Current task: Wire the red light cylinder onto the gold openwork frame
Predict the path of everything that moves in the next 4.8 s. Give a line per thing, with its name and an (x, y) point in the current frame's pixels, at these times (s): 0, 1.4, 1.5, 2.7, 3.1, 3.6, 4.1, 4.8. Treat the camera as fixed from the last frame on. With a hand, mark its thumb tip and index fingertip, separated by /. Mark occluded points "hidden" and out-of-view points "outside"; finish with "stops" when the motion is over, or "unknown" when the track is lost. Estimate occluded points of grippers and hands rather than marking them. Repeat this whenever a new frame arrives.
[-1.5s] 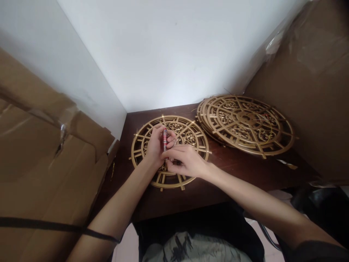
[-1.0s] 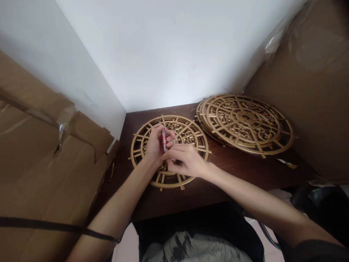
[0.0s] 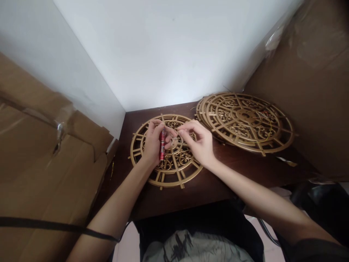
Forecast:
red cylinder: (162, 147) (172, 153) stops
left hand: (167, 124)/(163, 126) (182, 134)/(176, 131) (182, 133)/(176, 130) (180, 132)/(175, 131) stops

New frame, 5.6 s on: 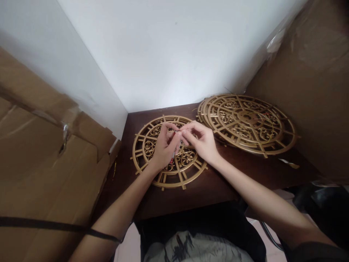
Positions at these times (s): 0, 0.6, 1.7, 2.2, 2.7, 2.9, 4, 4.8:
red cylinder: (173, 156) (173, 156) (173, 157) (169, 151) (162, 145) (159, 142) (160, 142) (163, 142)
thin wire lead: (179, 130) (179, 131) (180, 130) (177, 131) (168, 140) (168, 141) hidden (172, 138)
left hand: (182, 134)/(178, 132) (182, 133)/(178, 133) (183, 134)/(178, 132) (175, 128)/(170, 129) unknown
right hand: (183, 131)/(181, 132) (184, 131)/(182, 130) (183, 131)/(182, 130) (183, 133)/(180, 132) (166, 158)/(163, 156) (166, 158)/(163, 156) (166, 158)/(159, 157) (167, 158)/(161, 160)

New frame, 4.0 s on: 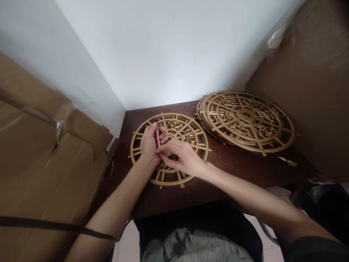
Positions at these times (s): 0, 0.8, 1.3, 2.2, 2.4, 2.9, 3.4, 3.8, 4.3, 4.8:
left hand: (157, 118)/(161, 130) (162, 123)/(162, 135) (162, 124)/(163, 137) (163, 124)/(163, 137) (163, 123)/(163, 137) (162, 124)/(163, 138) (163, 123)/(163, 137) (163, 123)/(163, 135) (160, 122)/(157, 132) (162, 120)/(159, 127)
right hand: (164, 156)/(157, 155) (164, 156)/(159, 159) (166, 156)/(160, 159) (166, 156)/(160, 159) (166, 156)/(160, 159) (167, 156)/(161, 160) (164, 157)/(158, 157) (170, 147)/(165, 147) (180, 130)/(177, 130) (176, 129)/(174, 131)

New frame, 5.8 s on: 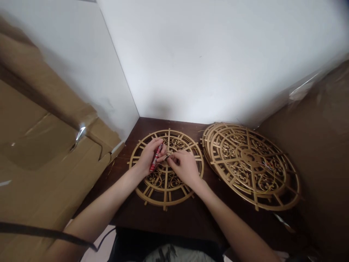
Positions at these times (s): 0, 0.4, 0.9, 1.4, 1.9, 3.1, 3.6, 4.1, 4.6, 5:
red cylinder: (156, 158) (156, 160) (160, 168) (157, 166) (155, 164) (158, 180) (160, 168) (162, 169) stops
thin wire lead: (168, 155) (169, 155) (173, 159) (169, 160) (167, 162) (176, 158) (174, 159) (176, 162) stops
left hand: (165, 141)/(162, 144) (165, 142)/(162, 145) (168, 149)/(164, 150) (164, 147)/(163, 149) (158, 145)/(157, 147) (174, 163)/(176, 160) (176, 162)/(171, 158) (179, 167)/(176, 161) (179, 167)/(176, 164) (179, 167)/(176, 164)
right hand: (169, 159)/(172, 164) (169, 158)/(171, 163) (172, 162)/(172, 165) (171, 164)/(171, 166) (170, 166)/(169, 166) (178, 156)/(176, 155) (174, 162)/(175, 162) (176, 162)/(175, 164) stops

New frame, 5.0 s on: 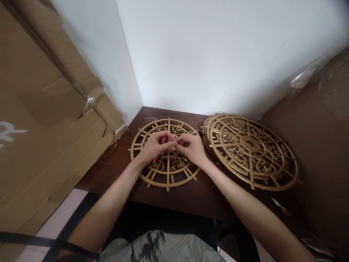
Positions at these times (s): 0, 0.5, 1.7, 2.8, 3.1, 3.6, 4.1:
red cylinder: (160, 148) (159, 146) (160, 146) (170, 146) (169, 145) (168, 146) (165, 147)
left hand: (177, 144)/(174, 143) (175, 139)/(172, 139) (175, 136)/(171, 140) (176, 138)/(172, 136) stops
right hand: (174, 143)/(174, 146) (173, 141)/(173, 140) (175, 137)/(176, 138) stops

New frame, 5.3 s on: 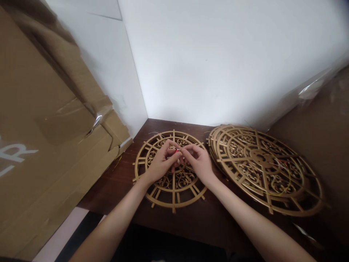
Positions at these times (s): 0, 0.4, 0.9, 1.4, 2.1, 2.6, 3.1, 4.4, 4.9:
red cylinder: (174, 160) (167, 169) (168, 169) (168, 168) (171, 171) (172, 169) (174, 165) (173, 162) (167, 168)
left hand: (182, 153)/(179, 150) (178, 149)/(174, 147) (178, 149)/(174, 148) (177, 148)/(174, 148) (182, 154)/(179, 152) (182, 152)/(179, 150) (183, 154)/(178, 151) (184, 155)/(181, 151) (176, 147)/(173, 146)

